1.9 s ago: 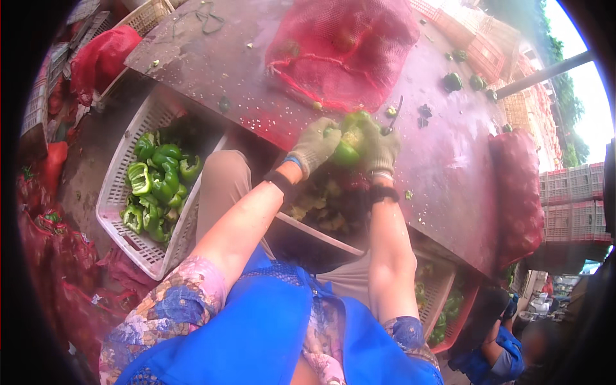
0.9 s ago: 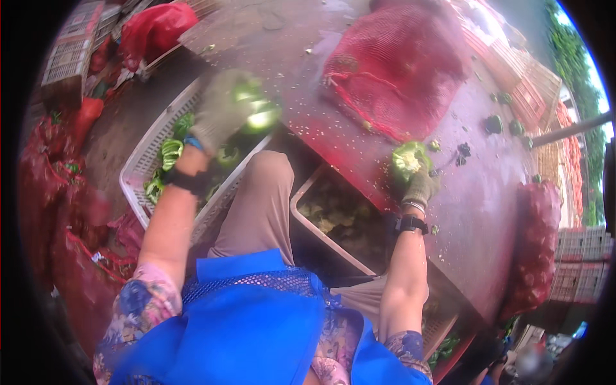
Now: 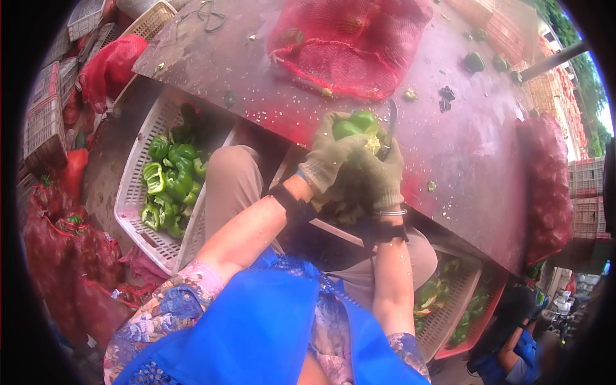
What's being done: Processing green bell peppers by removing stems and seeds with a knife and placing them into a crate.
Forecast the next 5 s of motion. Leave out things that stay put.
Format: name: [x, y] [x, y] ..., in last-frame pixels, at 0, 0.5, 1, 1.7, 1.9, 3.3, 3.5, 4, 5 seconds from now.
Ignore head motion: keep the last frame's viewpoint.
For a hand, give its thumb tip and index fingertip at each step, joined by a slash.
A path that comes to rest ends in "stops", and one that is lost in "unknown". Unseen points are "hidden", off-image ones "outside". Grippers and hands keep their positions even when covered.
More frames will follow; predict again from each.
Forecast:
curved knife: [390, 130] [400, 119] [390, 132] [368, 157] [411, 144] [429, 156] [427, 152] [428, 147] [409, 152]
red mesh sack of peppers: [348, 43] [348, 43] [348, 43] [348, 43] [348, 43] [363, 9] [357, 13] [354, 23] [355, 7]
green bell pepper: [358, 133] [353, 134] [353, 134] [177, 126] hidden hidden hidden hidden hidden
left hand: [364, 138]/[353, 119] [352, 131]/[339, 118] [346, 137]/[336, 121] [186, 129]/[177, 111] [192, 122]/[180, 100] [387, 54]/[385, 42] [380, 30]/[376, 23] [381, 68]/[377, 53] [375, 94]/[385, 67]
right hand: [360, 141]/[368, 134] [372, 116]/[381, 128] [369, 134]/[391, 130] [352, 172]/[372, 155] [383, 155]/[397, 149] [405, 162]/[408, 157] [404, 159]/[405, 155] [404, 153]/[406, 150] [390, 155]/[389, 157]

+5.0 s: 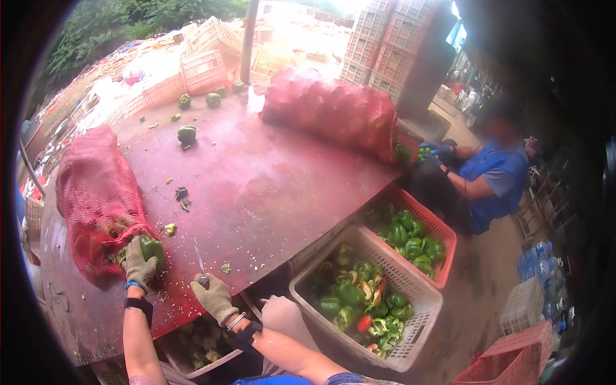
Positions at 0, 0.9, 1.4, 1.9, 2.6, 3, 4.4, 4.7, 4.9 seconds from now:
curved knife: [200, 265] [213, 257] [211, 257] [208, 259] [154, 217] [147, 210] [146, 219] [160, 245] [172, 264]
red mesh sack of peppers: [98, 202] [98, 202] [98, 202] [98, 202] [98, 202] [104, 218] [105, 225] stops
green bell pepper: [149, 251] [127, 253] [133, 272] [116, 252] [140, 264] [136, 261] [146, 270] [154, 288] [165, 289]
left hand: [152, 258]/[138, 236] [127, 250]/[121, 251] [126, 265]/[125, 261] [116, 244]/[109, 251] [153, 268]/[127, 256] [148, 263]/[126, 254] [145, 272]/[142, 251] [158, 295]/[147, 269] [178, 299]/[154, 259]
right hand: [192, 284]/[197, 282] [198, 282]/[199, 279] [197, 281]/[198, 278] [194, 282]/[195, 279] [153, 247]/[158, 247] [150, 234]/[153, 236] [148, 238]/[146, 231] [174, 246]/[176, 243] [172, 281]/[175, 281]

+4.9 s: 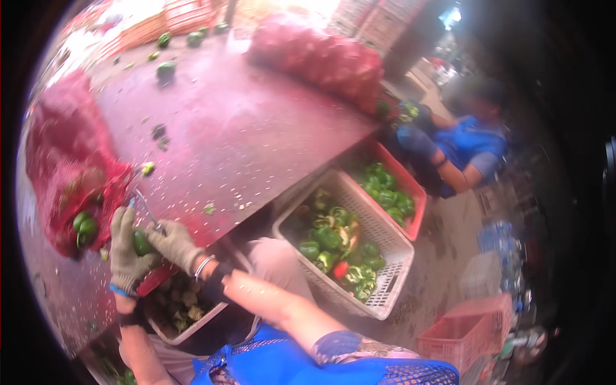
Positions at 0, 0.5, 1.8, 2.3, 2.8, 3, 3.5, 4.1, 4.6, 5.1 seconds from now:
curved knife: [146, 212] [152, 221] [134, 207] [134, 222] [134, 231] [134, 235] [166, 250] [162, 246] [168, 240] [171, 229]
green bell pepper: [141, 242] [145, 250] [147, 228] [144, 237] [118, 225] [133, 230] [156, 236] [94, 285] outside outside
green bell pepper: [85, 228] [85, 228] [85, 228] [85, 228] [85, 228] [85, 228] [85, 228] [85, 228] [85, 228] [97, 237]
left hand: [154, 253]/[127, 207] [149, 271]/[120, 241] [144, 258]/[119, 245] [135, 267]/[120, 264] [112, 267]/[95, 263] [131, 267]/[110, 261] [145, 273]/[123, 268] [101, 335]/[95, 330] [82, 267]/[64, 253] [111, 245]/[92, 228]
right hand: [147, 232]/[150, 232] [150, 238]/[155, 245] [124, 235]/[142, 221] [126, 241]/[131, 228] [113, 240]/[119, 239] [135, 256]/[140, 255] [154, 265]/[156, 263] [162, 274]/[169, 275] [172, 272]/[172, 262] [170, 261]/[169, 252]

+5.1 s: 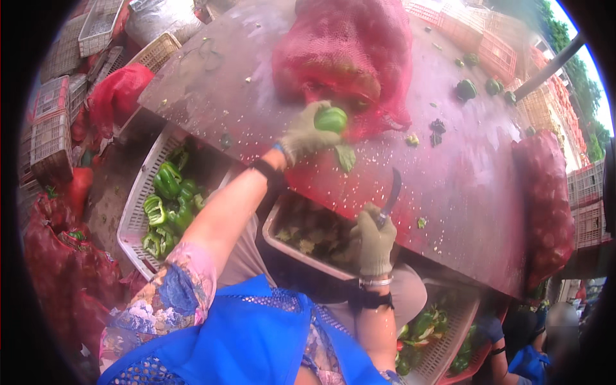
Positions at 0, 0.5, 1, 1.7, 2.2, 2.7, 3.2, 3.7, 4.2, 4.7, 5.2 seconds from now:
curved knife: [391, 199] [379, 177] [358, 208] [385, 163] [384, 171] [340, 113] [352, 170] [375, 188] [383, 188] [391, 188] [421, 203]
green bell pepper: [330, 120] [351, 178] [349, 178] [356, 173] [334, 176] [296, 165] [317, 171] [345, 179] [323, 170] hidden hidden
left hand: [336, 141]/[331, 110] [345, 186]/[353, 159] [340, 187]/[339, 166] [352, 184]/[353, 164] [320, 160]/[315, 147] [298, 155]/[301, 145] [319, 162]/[318, 156] [343, 177]/[340, 167] [319, 167]/[325, 165] [231, 147]/[228, 128] [369, 93]/[366, 71]
right hand: [362, 212]/[365, 205] [356, 189]/[361, 182] [349, 225]/[358, 223] [366, 167]/[368, 173] [362, 181]/[362, 185] [317, 145]/[315, 142] [323, 186]/[318, 182] [351, 193]/[343, 187] [356, 212]/[352, 208] [360, 206]/[367, 208] [389, 213]/[391, 208]

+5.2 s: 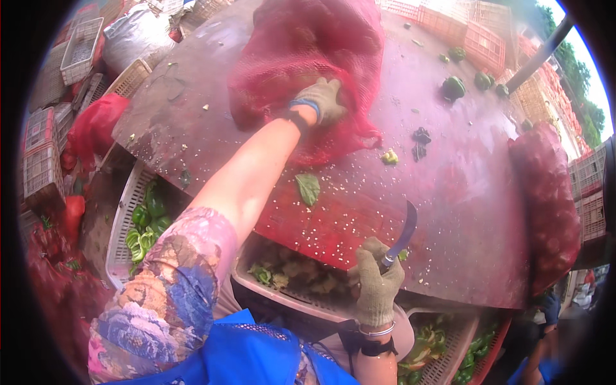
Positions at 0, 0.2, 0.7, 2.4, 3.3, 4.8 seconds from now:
curved knife: [402, 238] [389, 236] [350, 225] [337, 190] hidden [340, 220]
green bell pepper: hidden [330, 109] [315, 201] [302, 203] [314, 205] [325, 242]
left hand: [341, 110]/[337, 84] [331, 123]/[320, 92] [321, 212]/[302, 174] [290, 222]/[283, 205] [303, 217]/[305, 197] [310, 240]/[314, 232]
right hand: [364, 252]/[367, 244] [355, 252]/[359, 246] [330, 244]/[332, 245] [305, 206]/[314, 197] [326, 228]/[317, 225] [316, 256]/[317, 249]

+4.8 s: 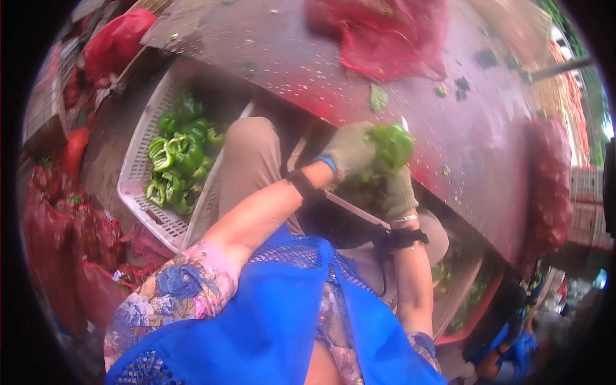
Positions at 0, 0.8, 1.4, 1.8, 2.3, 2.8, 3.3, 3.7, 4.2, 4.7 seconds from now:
curved knife: [405, 130] hidden hidden hidden hidden [418, 144] [431, 158] [436, 138] [464, 171] [448, 149]
red mesh sack of peppers: [383, 31] [383, 31] [383, 31] [383, 31] [383, 31] [383, 31] [383, 31] [383, 31] outside [389, 11]
green bell pepper: [389, 148] [389, 145] [406, 139] [430, 139] [372, 114] [378, 119] [238, 49] hidden hidden hidden
left hand: [377, 143]/[380, 137] [386, 122]/[388, 122] [392, 138]/[392, 123] [297, 69]/[294, 51] [368, 121]/[371, 114] [379, 136]/[384, 132] [245, 84]/[252, 81] [320, 62]/[325, 55] [385, 22]/[382, 18] [366, 80]/[389, 59]
right hand: [379, 160]/[378, 155] [402, 151]/[389, 142] [412, 142]/[401, 142] [418, 137]/[406, 136] [386, 126]/[372, 132] [381, 151]/[380, 148] [407, 157]/[401, 155] [410, 149]/[406, 143] [441, 166]/[434, 163] [423, 152]/[420, 147]

